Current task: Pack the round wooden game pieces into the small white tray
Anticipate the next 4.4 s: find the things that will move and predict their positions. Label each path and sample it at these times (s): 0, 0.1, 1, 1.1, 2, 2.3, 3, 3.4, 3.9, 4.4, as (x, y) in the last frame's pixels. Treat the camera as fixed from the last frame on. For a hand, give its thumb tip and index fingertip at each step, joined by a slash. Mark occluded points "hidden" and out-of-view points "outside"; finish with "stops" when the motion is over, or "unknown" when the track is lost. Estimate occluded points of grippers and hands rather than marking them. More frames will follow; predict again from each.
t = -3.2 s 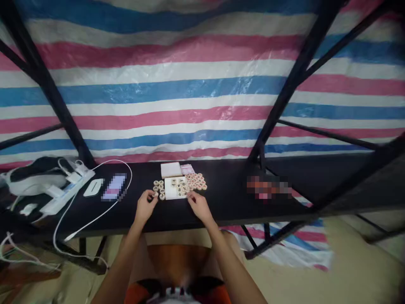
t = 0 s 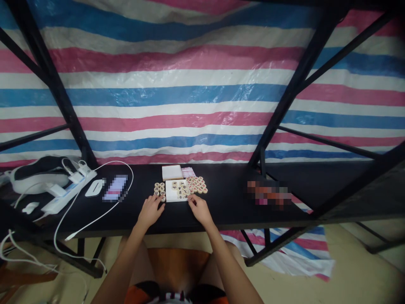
round wooden game piece: hidden hidden hidden hidden (174, 188) (175, 199) (160, 202) stops
left hand: (163, 204)/(164, 196) (163, 204)/(164, 196) (161, 203)/(163, 197) (161, 203)/(163, 197) (164, 207)/(165, 210) (164, 208)/(165, 209) (159, 206)/(161, 199) (158, 202)/(156, 202) stops
right hand: (190, 200)/(186, 199) (190, 199)/(187, 199) (190, 199)/(187, 199) (190, 199)/(187, 199) (175, 188)/(175, 186) (174, 199)/(173, 198) (176, 208)/(171, 207) stops

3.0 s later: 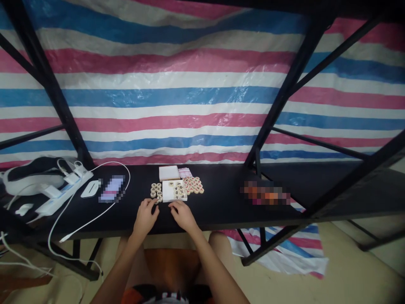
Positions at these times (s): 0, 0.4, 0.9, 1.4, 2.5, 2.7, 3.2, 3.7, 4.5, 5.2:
left hand: (156, 206)/(158, 200) (154, 203)/(153, 203) (155, 203)/(154, 203) (152, 203)/(152, 205) (155, 206)/(156, 200) (155, 207)/(157, 203) (156, 207)/(155, 196) (157, 203)/(153, 190) (155, 201)/(154, 192) (160, 210)/(163, 210)
right hand: (173, 208)/(168, 207) (173, 208)/(168, 208) (173, 208)/(168, 208) (173, 208)/(168, 208) (174, 207)/(172, 196) (174, 206)/(172, 195) (175, 207)/(172, 198) (176, 205)/(174, 197) (175, 206)/(172, 198) (169, 213)/(164, 211)

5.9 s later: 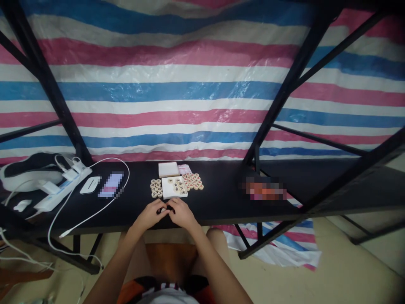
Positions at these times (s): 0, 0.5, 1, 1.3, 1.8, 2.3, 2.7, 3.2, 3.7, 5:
round wooden game piece: hidden hidden (161, 211) (153, 204) (148, 195) stops
round wooden game piece: hidden hidden hidden hidden (177, 185) (176, 186) (171, 204) (170, 204) (166, 207) (149, 187)
left hand: (167, 210)/(167, 211) (166, 203)/(164, 206) (163, 211)/(165, 209) (152, 206)/(155, 206) (148, 198)/(150, 196) (155, 199)/(157, 197) (161, 207)/(164, 207) (162, 206)/(164, 206) (166, 209)/(169, 209) (151, 185)/(152, 184)
right hand: (172, 211)/(166, 208) (164, 211)/(165, 207) (164, 209)/(166, 207) (167, 205)/(167, 206) (177, 188)/(176, 187) (175, 189)/(173, 183) (172, 207)/(170, 205) (176, 206)/(171, 206) (169, 210)/(169, 210) (185, 184)/(181, 182)

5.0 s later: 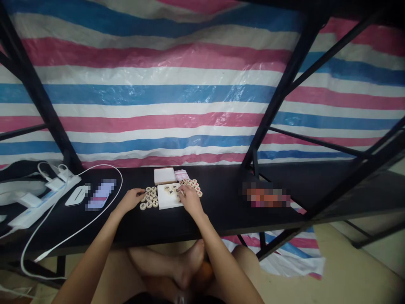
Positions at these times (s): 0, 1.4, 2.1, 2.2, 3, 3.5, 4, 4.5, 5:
round wooden game piece: (179, 193) (164, 215) (137, 191) (138, 194) (143, 195) stops
round wooden game piece: hidden hidden hidden hidden hidden hidden (173, 193) (168, 213) (166, 212)
left hand: (145, 195)/(146, 193) (161, 224)/(166, 217) (139, 194)/(138, 194) (140, 192)/(140, 193) (140, 192)/(141, 193) (149, 207)/(154, 203) (164, 212)/(167, 212) (167, 213)/(169, 215) (165, 212)/(166, 212)
right hand: (181, 193)/(178, 190) (165, 216)/(162, 214) (174, 216)/(166, 216) (173, 216)/(165, 216) (177, 198)/(175, 198) (178, 199)/(179, 193) (174, 196)/(174, 194) (169, 218)/(167, 212) (167, 217)/(166, 211)

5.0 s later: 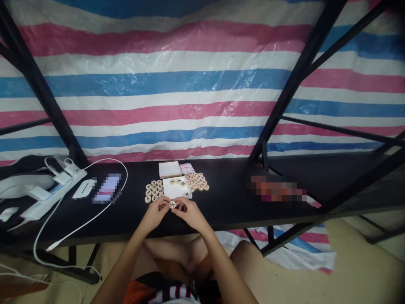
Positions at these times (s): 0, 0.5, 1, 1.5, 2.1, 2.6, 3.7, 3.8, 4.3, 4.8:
round wooden game piece: (172, 204) (174, 202) (174, 205) (174, 205) (147, 180) (148, 183) stops
round wooden game piece: hidden hidden hidden hidden hidden hidden hidden (180, 184) (176, 205) (148, 199)
left hand: (171, 204)/(172, 204) (173, 206)/(175, 201) (172, 203)/(173, 211) (171, 206)/(173, 203) (147, 178)/(145, 179) (148, 180)/(149, 182) (175, 211)/(180, 212) (175, 210)/(179, 211) (176, 213)/(178, 205) (150, 201)/(149, 196)
right hand: (173, 209)/(172, 203) (175, 205)/(174, 204) (176, 202)/(175, 208) (175, 208)/(173, 203) (176, 205)/(174, 202) (181, 198)/(177, 194) (184, 193)/(182, 188) (182, 188)/(180, 183) (175, 206)/(175, 204) (177, 203)/(174, 204)

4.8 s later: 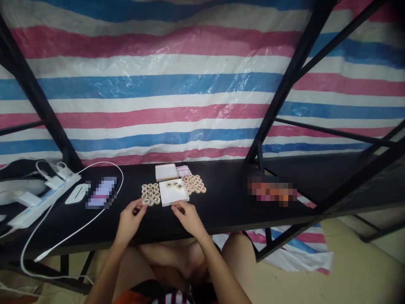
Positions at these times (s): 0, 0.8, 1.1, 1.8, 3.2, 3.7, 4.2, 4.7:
round wooden game piece: hidden (180, 181) (177, 184) (174, 212) (164, 215) (136, 195) (138, 198) (139, 197)
round wooden game piece: hidden hidden hidden (173, 183) (173, 183) (173, 183) (172, 184) (171, 191)
left hand: (147, 205)/(146, 200) (137, 207)/(136, 199) (138, 208)/(137, 200) (138, 206)/(138, 203) (166, 220)/(167, 219) (139, 195)/(139, 195) (138, 193)/(139, 190) (162, 208)/(164, 205)
right hand: (174, 207)/(172, 208) (181, 185)/(179, 184) (178, 184)/(177, 183) (176, 213)/(172, 210) (177, 207)/(174, 206) (184, 197)/(179, 197) (175, 185)/(172, 185) (172, 193)/(171, 191)

